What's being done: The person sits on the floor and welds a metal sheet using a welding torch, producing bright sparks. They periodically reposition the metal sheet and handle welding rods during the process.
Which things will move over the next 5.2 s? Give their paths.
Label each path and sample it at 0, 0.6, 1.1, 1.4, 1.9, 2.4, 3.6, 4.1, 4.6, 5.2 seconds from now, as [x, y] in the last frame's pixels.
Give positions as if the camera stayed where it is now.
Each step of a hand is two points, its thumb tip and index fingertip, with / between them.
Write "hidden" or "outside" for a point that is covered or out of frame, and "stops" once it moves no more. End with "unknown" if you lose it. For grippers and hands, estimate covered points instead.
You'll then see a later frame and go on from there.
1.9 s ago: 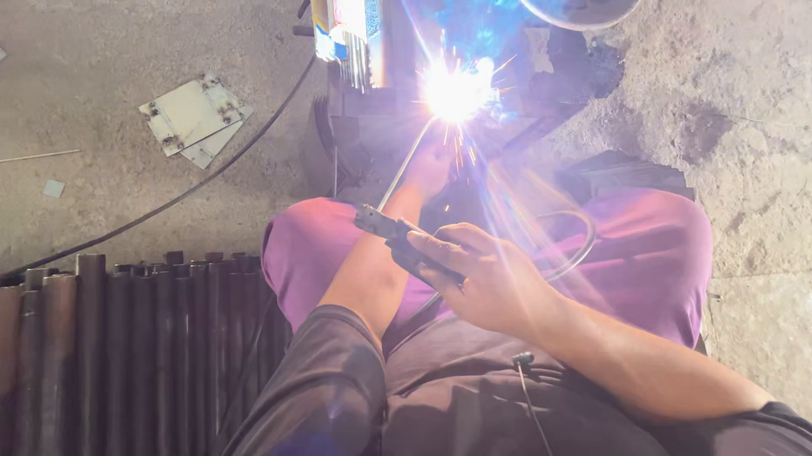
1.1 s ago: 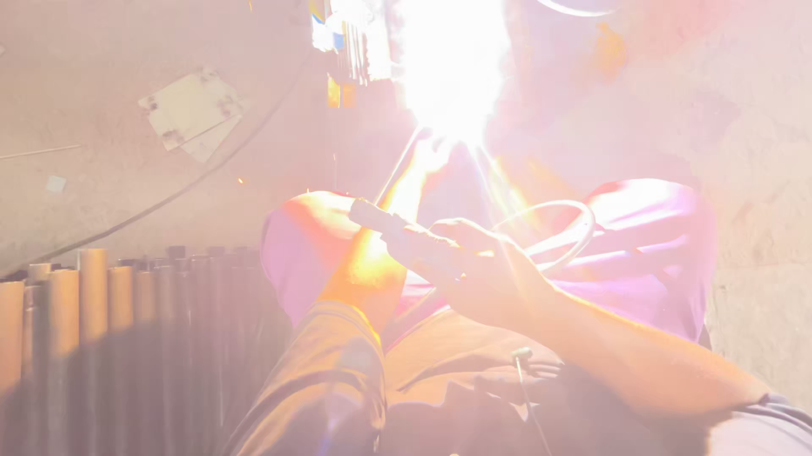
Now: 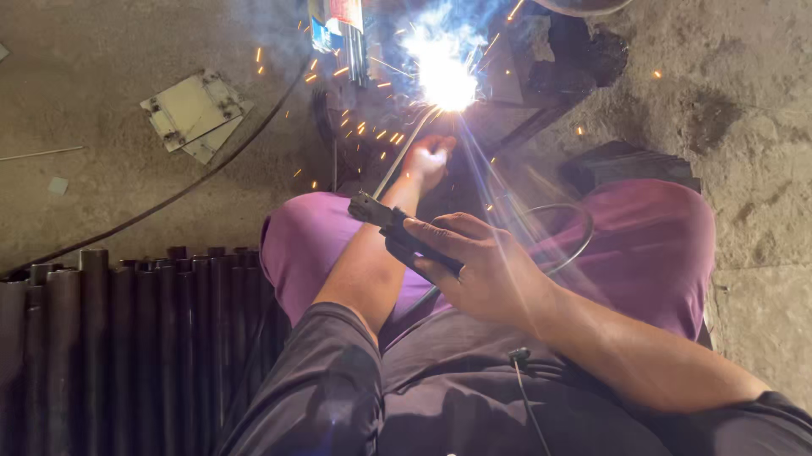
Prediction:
welding electrode holder with rod: [398, 231] [403, 227] [685, 124] [699, 157] [673, 159] [670, 157] [664, 153] [659, 156] [620, 190] [645, 164]
steel sheet with welded tab: [467, 57] [464, 61] [463, 59] [463, 59] [472, 61] [479, 57] [492, 58] [501, 58] stops
left hand: [453, 140]/[449, 144] [448, 142]/[450, 146] [453, 154]/[436, 147] [457, 163]/[433, 170] [448, 158]/[424, 177] [442, 159]/[423, 175] [439, 156]/[417, 177] [432, 187]/[424, 184] [413, 222]/[408, 220] [412, 216]/[407, 217]
right hand: [420, 266]/[408, 222] [422, 265]/[414, 217] [679, 144]/[683, 117] [670, 168]/[710, 123] [642, 184]/[671, 140] [642, 187]/[670, 137] [635, 179]/[660, 134] [627, 182]/[657, 139] [600, 212]/[636, 172] [616, 197]/[647, 153]

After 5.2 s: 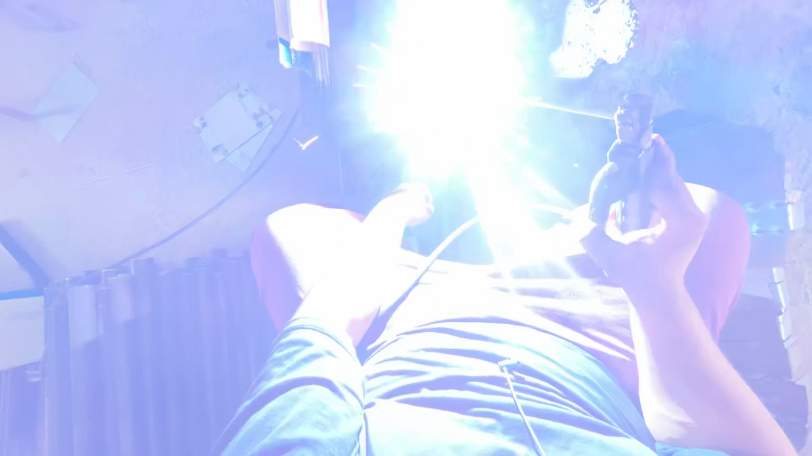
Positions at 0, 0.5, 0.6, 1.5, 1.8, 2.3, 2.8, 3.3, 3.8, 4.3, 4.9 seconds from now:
welding electrode holder with rod: [627, 162] [627, 163] [628, 161] [633, 153] [637, 151] [639, 146] [642, 147] [645, 148] [642, 147] [671, 142] [437, 235]
steel sheet with welded tab: [428, 54] [428, 54] [428, 54] [428, 54] [428, 54] [428, 54] [428, 54] [428, 54] [428, 54] [428, 54] [409, 59]
left hand: [427, 209]/[425, 209] [429, 208]/[429, 201] [430, 208]/[429, 203] [429, 208]/[430, 204] [427, 207]/[428, 202] [431, 204]/[434, 202] [435, 205]/[433, 200] [436, 204]/[437, 199] [438, 204]/[436, 200] [444, 196]/[441, 190] [460, 206]/[459, 158]
right hand: [586, 205]/[634, 147] [584, 209]/[648, 138] [582, 206]/[645, 138] [578, 200]/[653, 125] [591, 201]/[645, 129] [587, 194]/[648, 126] [593, 204]/[654, 126] [584, 196]/[657, 117] [591, 201]/[660, 125] [605, 190]/[676, 127] [432, 267]/[447, 194]

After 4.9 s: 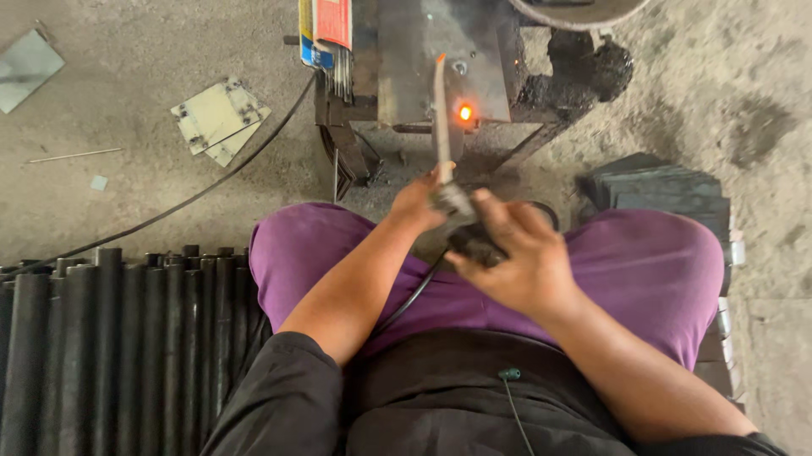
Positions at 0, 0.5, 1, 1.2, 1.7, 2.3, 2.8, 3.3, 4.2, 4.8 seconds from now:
welding electrode holder with rod: [467, 225] [398, 222] [386, 208] [385, 207] [387, 206] [394, 205] [396, 203] [400, 204] [397, 221] [397, 221]
steel sheet with welded tab: [443, 63] [422, 69] [411, 62] [411, 64] [412, 65] stops
left hand: [447, 210]/[450, 165] [461, 189]/[467, 149] [451, 207]/[457, 170] [449, 208]/[455, 173] [451, 210]/[454, 179] [452, 211]/[455, 186] [451, 212]/[453, 190] [453, 213]/[453, 195] [454, 197]/[454, 166] [454, 192]/[453, 164]
right hand: [455, 257]/[486, 187] [402, 255]/[393, 192] [391, 243]/[382, 181] [394, 243]/[384, 179] [391, 242]/[386, 178] [397, 243]/[396, 174] [398, 242]/[400, 171] [403, 243]/[406, 170] [399, 256]/[395, 188] [401, 258]/[400, 187]

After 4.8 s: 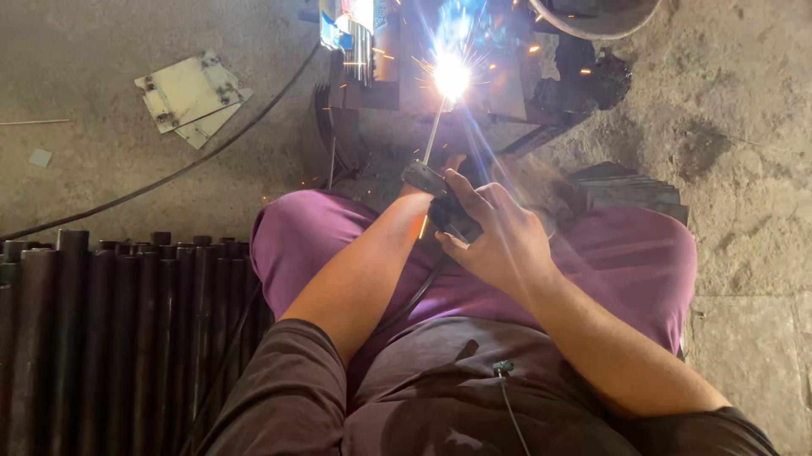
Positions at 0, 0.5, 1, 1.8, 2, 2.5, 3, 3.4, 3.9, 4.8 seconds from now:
welding electrode holder with rod: [443, 203] [442, 203] [441, 205] [472, 200] [574, 160] [596, 175] [596, 175] [594, 175] [588, 179] [586, 179]
steel sheet with welded tab: [462, 58] [461, 59] [458, 62] [474, 68] [486, 66] [492, 68] [489, 66] [481, 65] [470, 67] [452, 65]
left hand: [462, 185]/[461, 158] [459, 186]/[458, 162] [462, 178]/[460, 155] [449, 188]/[446, 172] [445, 192]/[445, 168] [437, 185]/[438, 170] [435, 184]/[436, 170] [434, 185]/[434, 170] stops
right hand: [442, 240]/[450, 169] [441, 240]/[446, 169] [441, 244]/[447, 171] [456, 235]/[486, 159] [544, 189]/[582, 139] [569, 183]/[590, 173] [567, 186]/[585, 168] [564, 185]/[581, 175] stops

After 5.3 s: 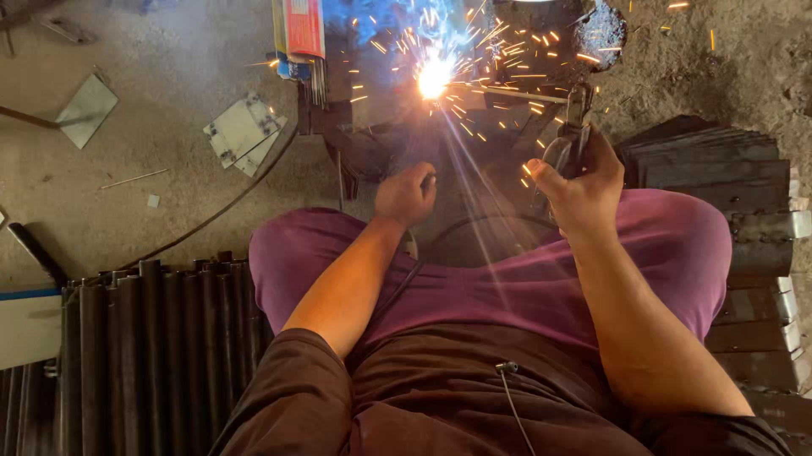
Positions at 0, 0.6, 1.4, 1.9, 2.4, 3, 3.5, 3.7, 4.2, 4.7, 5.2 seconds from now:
welding electrode holder with rod: [567, 146] [566, 143] [625, 98] [596, 67] [607, 66] [605, 62] [602, 64] [607, 59] [596, 68] stops
steel sheet with welded tab: [416, 61] [416, 59] [440, 73] [451, 78] [462, 74] stops
left hand: [433, 180]/[431, 173] [420, 156]/[434, 161] [373, 141]/[397, 165] [359, 115]/[375, 140] [373, 132]/[382, 137] [371, 128]/[380, 140] [372, 128]/[378, 139] [371, 126]/[377, 140] [370, 127]/[378, 140] [371, 127]/[378, 136] [373, 123]/[378, 131]
right hand: [535, 161]/[557, 146] [535, 163]/[554, 145] [600, 126]/[611, 101] [561, 116]/[616, 55] [575, 105]/[620, 52] [581, 105]/[611, 64] [575, 110]/[611, 54] [573, 103]/[621, 53] [568, 115]/[613, 58] stops

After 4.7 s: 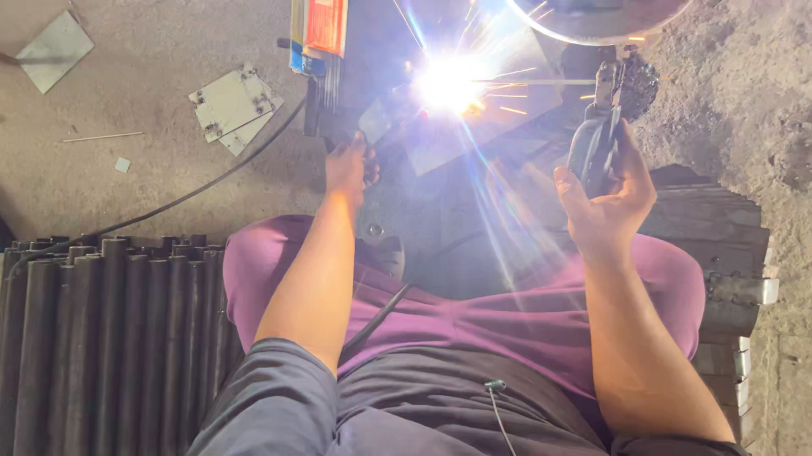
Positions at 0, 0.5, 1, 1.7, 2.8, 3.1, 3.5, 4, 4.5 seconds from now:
welding electrode holder with rod: [596, 129] [600, 128] [601, 126] [750, 228] hidden hidden hidden hidden hidden
steel sheet with welded tab: [457, 95] [461, 92] [462, 89] [458, 88] [476, 99] [520, 106] [528, 148] outside [695, 291]
left hand: [360, 134]/[365, 144] [362, 130]/[365, 138] [360, 125]/[367, 141] [458, 294]/[466, 283] [390, 103]/[395, 119] [477, 91]/[478, 111] [512, 27]/[532, 26] [446, 33]/[458, 75] [388, 84]/[406, 106]
right hand: [561, 171]/[609, 120] [565, 172]/[612, 121] [563, 166]/[616, 115] [783, 223]/[725, 201] [763, 275]/[762, 263] [672, 215]/[654, 200] [648, 182]/[600, 176] outside [688, 289]/[680, 277]

